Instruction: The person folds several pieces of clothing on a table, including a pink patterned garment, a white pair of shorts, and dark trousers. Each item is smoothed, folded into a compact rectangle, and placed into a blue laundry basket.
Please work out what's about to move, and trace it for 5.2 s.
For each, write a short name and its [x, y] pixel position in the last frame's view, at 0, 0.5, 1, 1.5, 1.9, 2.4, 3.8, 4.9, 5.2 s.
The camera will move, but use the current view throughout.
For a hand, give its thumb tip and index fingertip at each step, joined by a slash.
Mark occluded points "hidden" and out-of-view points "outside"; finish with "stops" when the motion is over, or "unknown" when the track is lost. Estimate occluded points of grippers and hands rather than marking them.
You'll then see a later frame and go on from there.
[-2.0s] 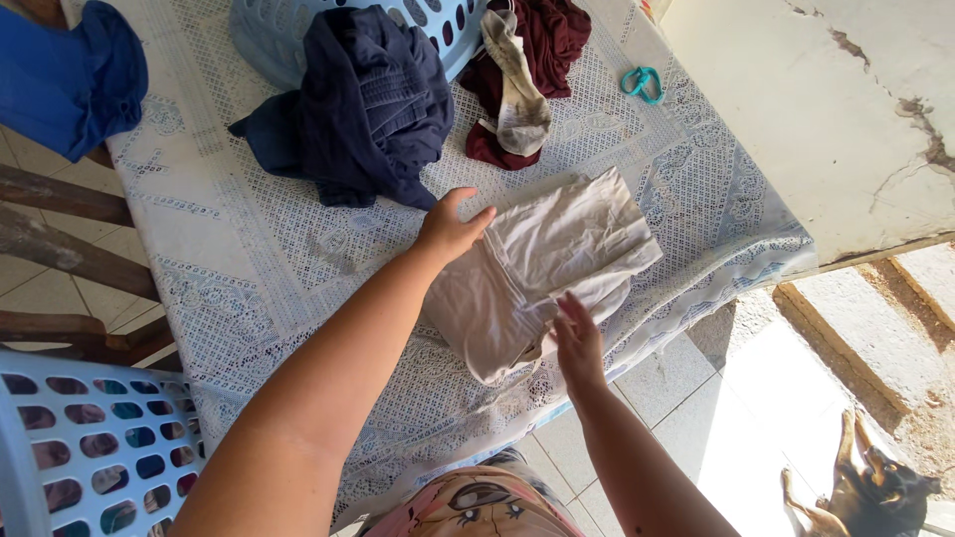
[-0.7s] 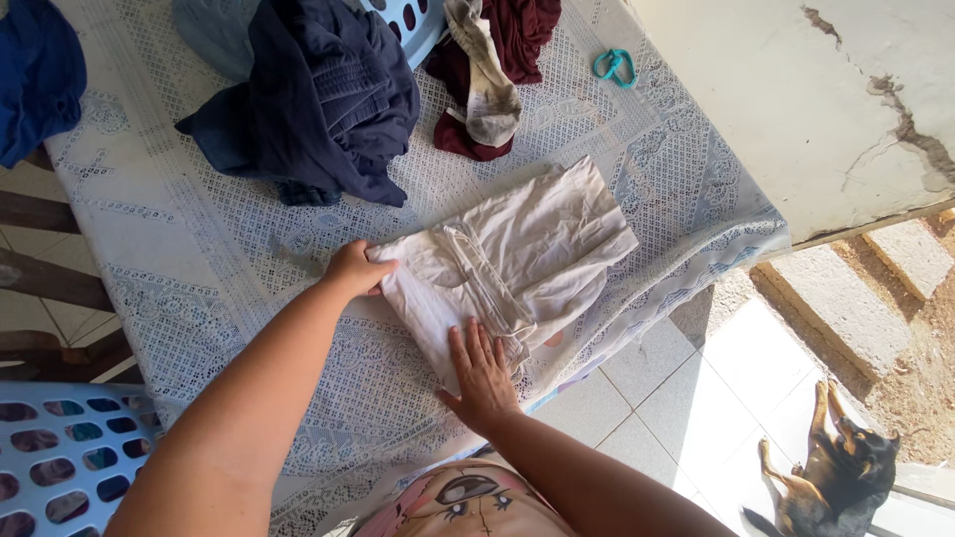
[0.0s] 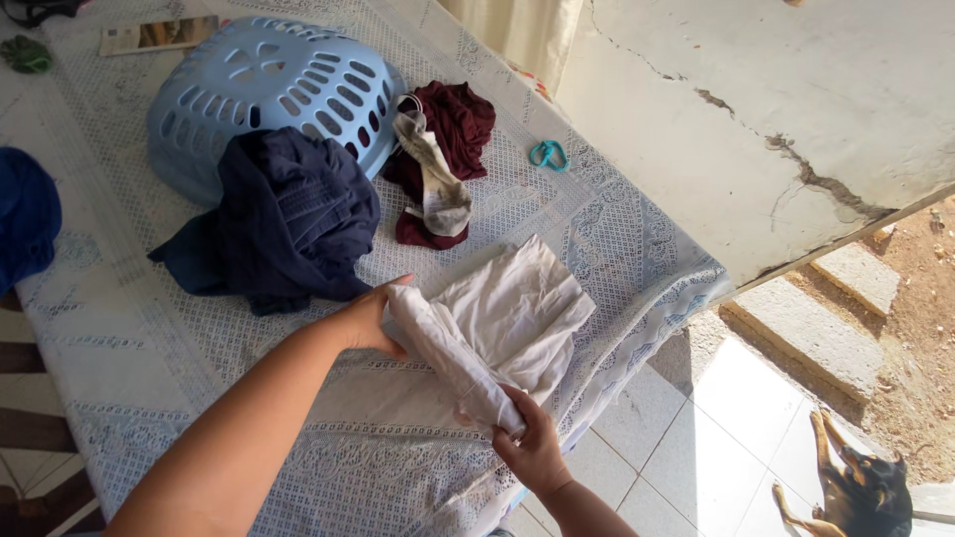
white shorts: [489, 331] [520, 307] [532, 305] [524, 307] [469, 310] outside outside outside outside
left hand: [406, 353]/[413, 274] [488, 262]/[477, 243] [519, 258]/[489, 245] [501, 267]/[501, 276] [458, 286]/[456, 269] outside outside outside outside
right hand: [497, 430]/[497, 389] [583, 349]/[580, 329] [594, 311]/[604, 327] [583, 305]/[566, 318] [530, 298]/[484, 314] [306, 478]/[273, 478] outside outside outside

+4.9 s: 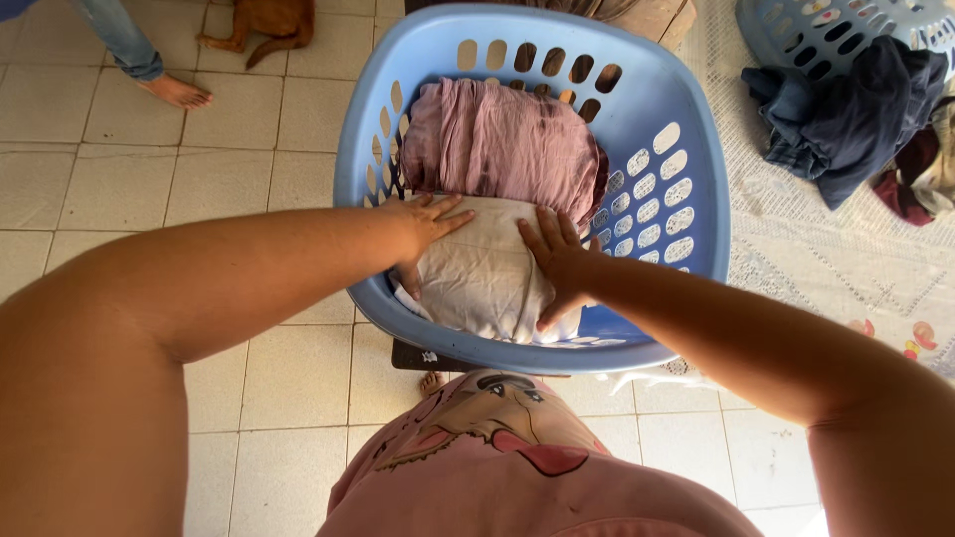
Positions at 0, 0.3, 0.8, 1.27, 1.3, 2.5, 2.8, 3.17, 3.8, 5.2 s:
white shorts: [485, 268] [485, 274] [495, 286] [498, 240] stops
grey-white sock: [939, 161] [939, 161] [939, 161] [939, 161] [939, 161] [939, 161] [939, 161] [939, 161] [919, 211] [678, 139]
navy blue trousers: [873, 112] [873, 112] [873, 112] [873, 112] [873, 112] [873, 112] [873, 112] [873, 112] [873, 112] [895, 110]
left hand: [404, 298]/[472, 210] [417, 314]/[452, 201] [419, 322]/[454, 204] [564, 204]/[611, 89] [580, 198]/[632, 84] outside/[954, 281] outside outside [921, 222]/[939, 184] [858, 159]/[879, 103]
right hand: [547, 335]/[521, 219] [551, 337]/[525, 221] [565, 333]/[558, 214] [783, 337]/[795, 283] [799, 347]/[810, 295] [943, 392]/[938, 365] outside [940, 239]/[933, 223] outside [919, 150]/[908, 120]

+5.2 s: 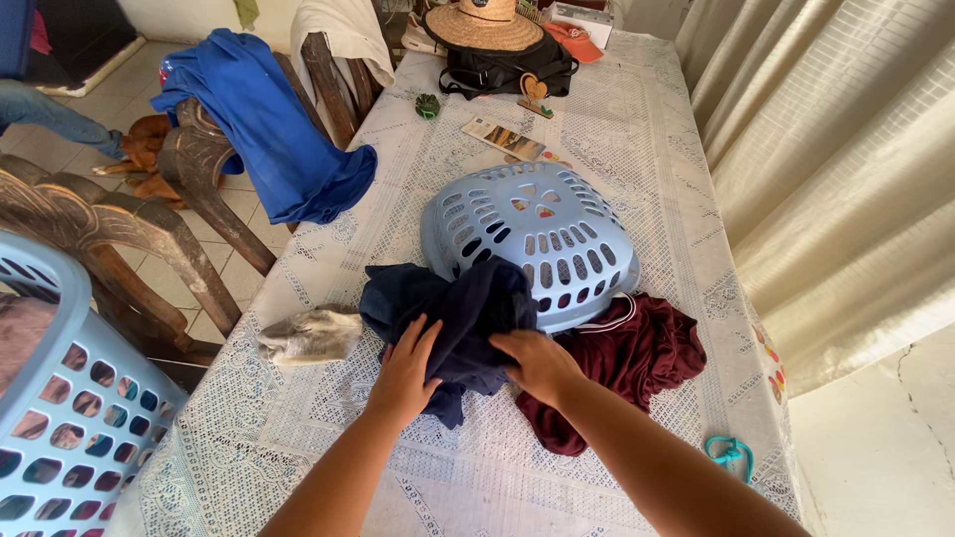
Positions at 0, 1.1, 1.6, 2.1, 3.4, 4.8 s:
navy blue trousers: [475, 328] outside outside outside outside outside
left hand: [441, 382]/[439, 323] outside/[613, 515] [456, 475]/[455, 466] [250, 462]/[257, 400] [275, 189]/[298, 178] [541, 479]/[499, 364]
right hand: [511, 374]/[493, 339] [640, 532]/[595, 475] outside/[713, 497] outside outside unknown

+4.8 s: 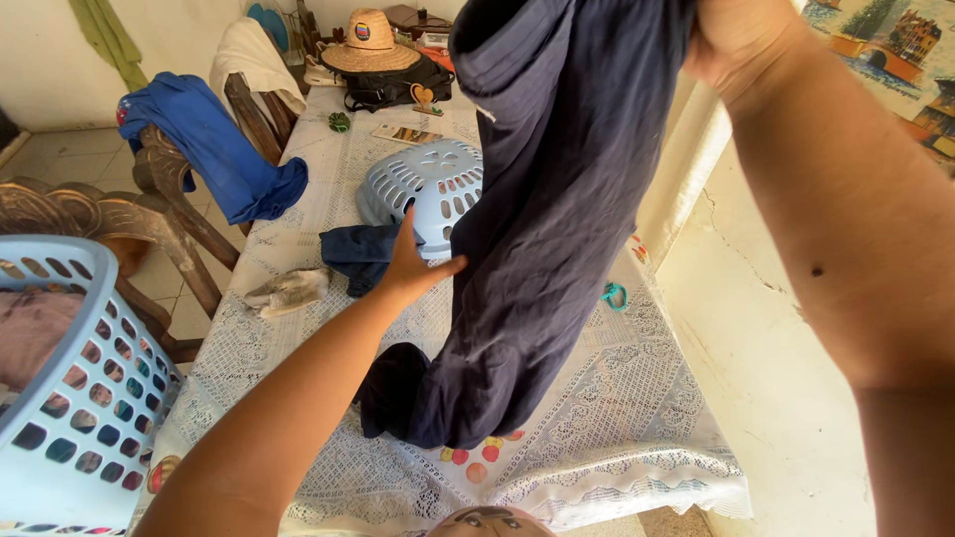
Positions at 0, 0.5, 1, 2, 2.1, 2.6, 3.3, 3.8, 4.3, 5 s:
navy blue trousers: [545, 224] [680, 195] [613, 247] [377, 422] [393, 414] [418, 414] [398, 404] [385, 409] [385, 400] [420, 390]
right hand: outside outside [452, 64]/[461, 44] [471, 365]/[472, 356] [469, 352]/[464, 335] [487, 425]/[486, 393] [485, 368]/[490, 338] [494, 377]/[492, 342] [566, 383]/[569, 366] [602, 353]/[596, 335]

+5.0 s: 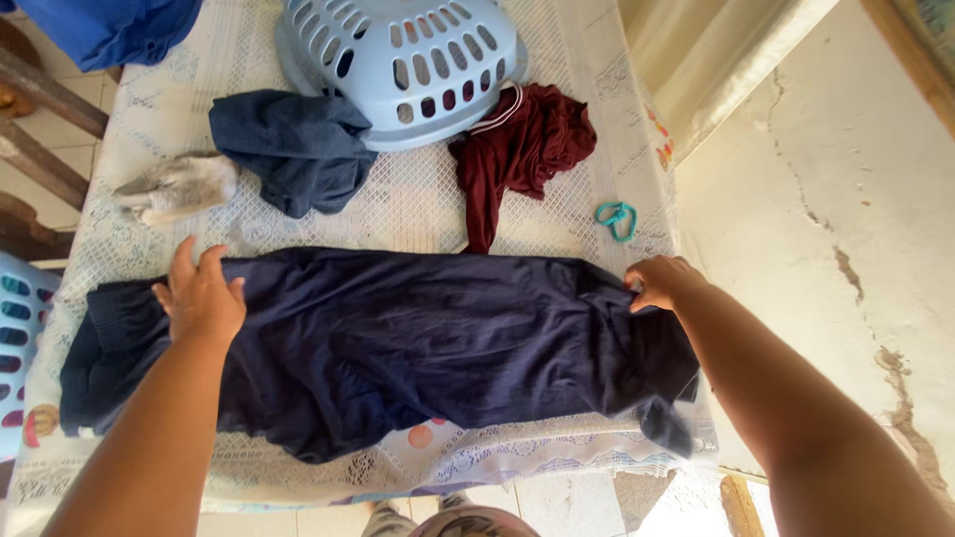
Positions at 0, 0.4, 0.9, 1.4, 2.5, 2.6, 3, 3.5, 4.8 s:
navy blue trousers: [395, 343] [407, 346] [389, 339] [449, 329] [645, 380] [645, 381] [629, 368] [607, 371] [556, 349]
left hand: [238, 287]/[219, 255] [280, 356]/[259, 327] [484, 375]/[495, 351] [586, 360]/[600, 345] [747, 289]/[742, 284] [739, 291]/[727, 288] [691, 324]/[692, 306] [724, 306]/[707, 282] [655, 299]/[657, 270]
right hand: [633, 311]/[630, 281] [662, 335]/[672, 306] [711, 325]/[730, 308] [724, 386]/[731, 382] [785, 408]/[788, 399] [797, 402]/[795, 397] [738, 444]/[755, 419] [741, 395]/[728, 380] [773, 429]/[777, 416]

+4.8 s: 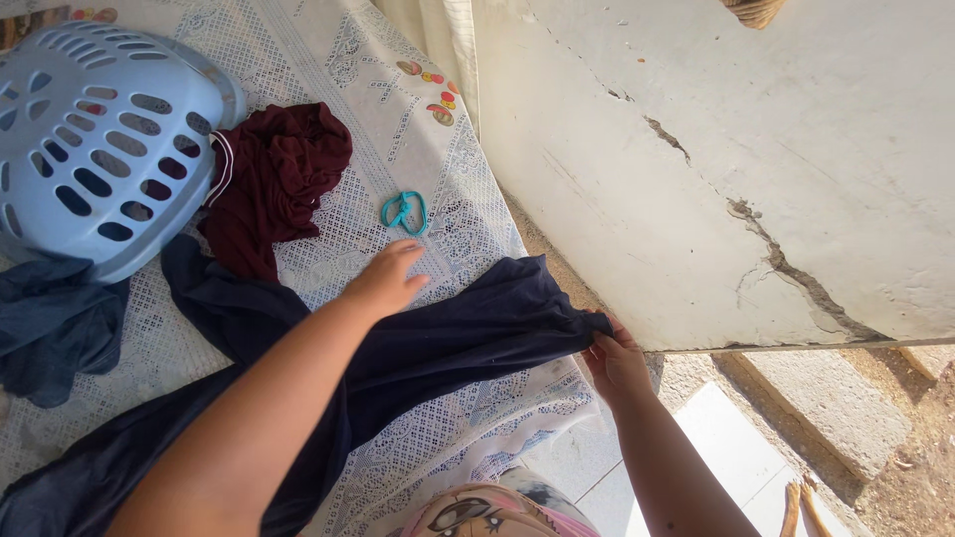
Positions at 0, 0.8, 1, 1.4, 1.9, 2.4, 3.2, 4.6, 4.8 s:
navy blue trousers: [358, 380] [453, 349] [443, 360] [388, 378] [358, 390] [299, 412] [143, 497] [439, 354] [425, 365]
left hand: [422, 277]/[414, 244] [532, 214]/[524, 208] [505, 236]/[505, 224] [404, 291]/[399, 281] [369, 307]/[373, 285] [296, 299]/[277, 279] [389, 414]/[377, 401] [491, 203]/[488, 190] [488, 232]/[490, 211]
right hand: [599, 332]/[597, 317] [607, 347]/[604, 334] [600, 348]/[597, 340] [598, 350]/[594, 348] [603, 347]/[601, 344] [599, 352]/[606, 343] [418, 302]/[381, 318] [617, 313]/[598, 304] [593, 330]/[586, 334]

